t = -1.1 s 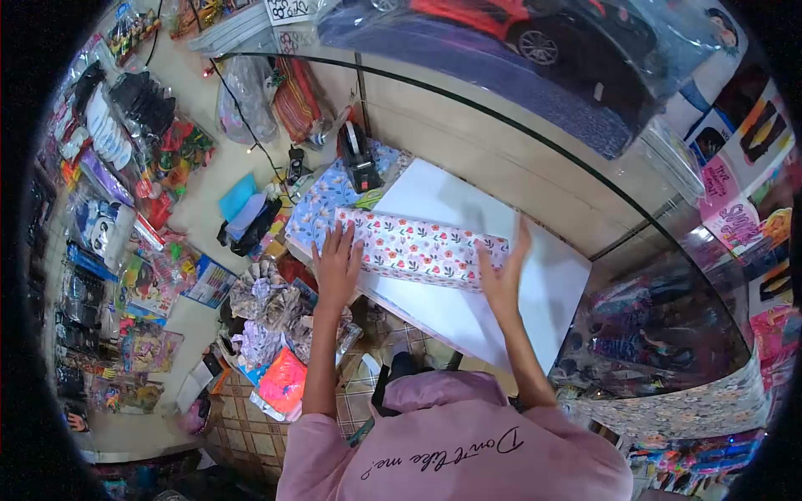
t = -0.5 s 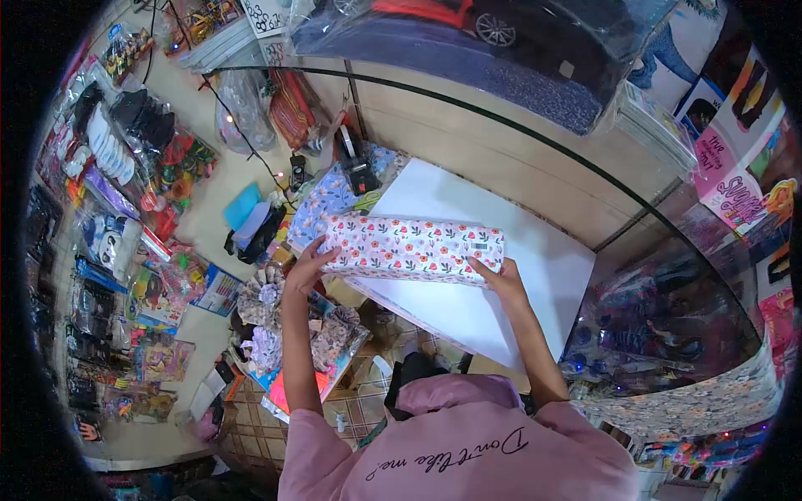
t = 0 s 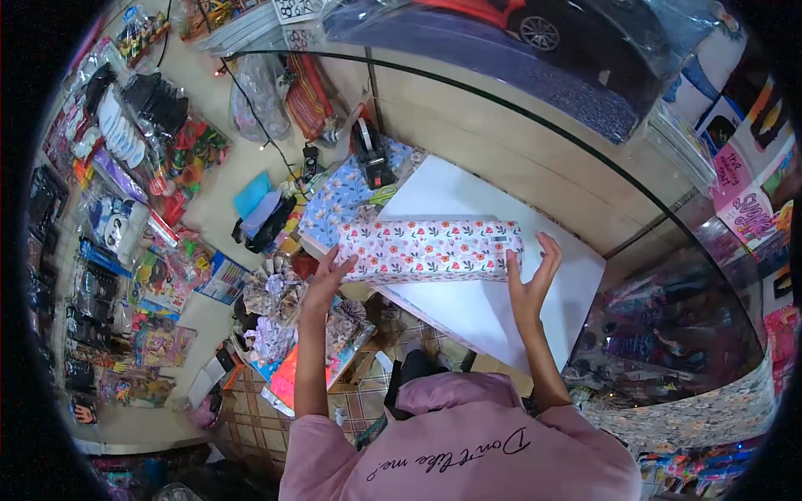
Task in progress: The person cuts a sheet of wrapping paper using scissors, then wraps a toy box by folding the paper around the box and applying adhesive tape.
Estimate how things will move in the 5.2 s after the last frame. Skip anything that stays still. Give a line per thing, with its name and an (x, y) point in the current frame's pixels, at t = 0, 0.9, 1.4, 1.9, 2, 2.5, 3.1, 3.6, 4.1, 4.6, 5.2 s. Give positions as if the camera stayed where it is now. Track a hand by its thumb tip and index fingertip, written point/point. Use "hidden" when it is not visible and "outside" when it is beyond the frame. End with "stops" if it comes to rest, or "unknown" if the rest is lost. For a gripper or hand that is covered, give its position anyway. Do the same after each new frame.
box wrapped in floral paper: (430, 250) (410, 259) (457, 270) (456, 262) (449, 258) (445, 252) (444, 252) (441, 236) (439, 237) stops
left hand: (355, 258)/(341, 245) (373, 355)/(370, 336) (387, 319)/(378, 297) (449, 333)/(437, 279) (439, 326)/(429, 270) (439, 311)/(420, 267) (432, 311)/(439, 278) (422, 291)/(434, 260) (428, 299)/(433, 260) stops
right hand: (505, 255)/(533, 231) (422, 287)/(395, 266) (428, 270)/(451, 244) (455, 293)/(460, 235) (443, 287)/(454, 228) (430, 278)/(452, 226) (454, 355)/(452, 343) (439, 325)/(441, 314) (447, 309)/(449, 306) (443, 333)/(441, 318) (447, 332)/(442, 311)

